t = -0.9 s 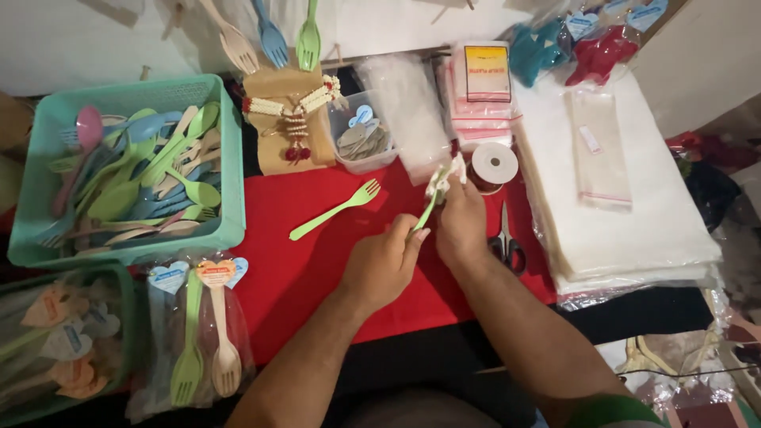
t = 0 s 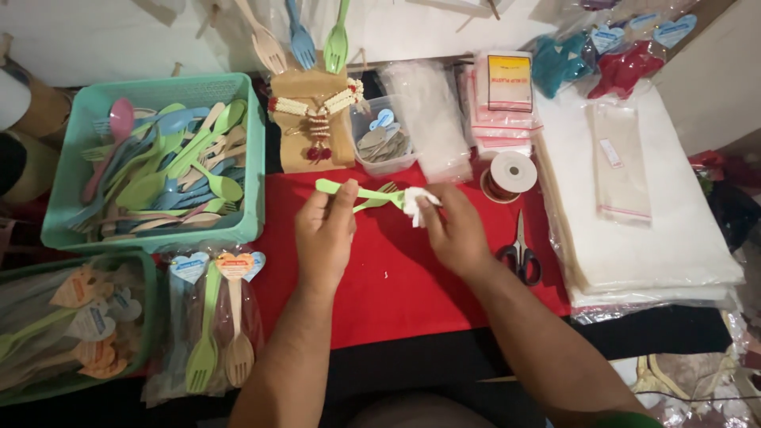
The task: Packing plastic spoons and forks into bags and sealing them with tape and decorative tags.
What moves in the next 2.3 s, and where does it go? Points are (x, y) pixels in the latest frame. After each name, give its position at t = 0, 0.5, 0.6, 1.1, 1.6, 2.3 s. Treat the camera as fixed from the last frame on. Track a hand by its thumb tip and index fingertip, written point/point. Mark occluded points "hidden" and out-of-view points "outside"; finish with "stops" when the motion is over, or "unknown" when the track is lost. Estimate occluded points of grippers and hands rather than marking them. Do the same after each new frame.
green plastic spoon: (373, 194) (379, 209) (383, 209) (362, 202) (395, 210) (415, 223)
crumpled white tissue: (417, 203) (395, 235) (391, 236) (405, 218) (466, 177) (435, 147)
left hand: (352, 188)/(355, 204) (368, 194)/(367, 207) (377, 196)/(371, 211) (340, 188)/(343, 195) (380, 218)/(373, 212) (398, 234)/(399, 232)
right hand: (426, 198)/(427, 193) (398, 232)/(402, 220) (396, 234)/(399, 221) (412, 215)/(418, 207) (466, 176)/(471, 171) (429, 151)/(429, 147)

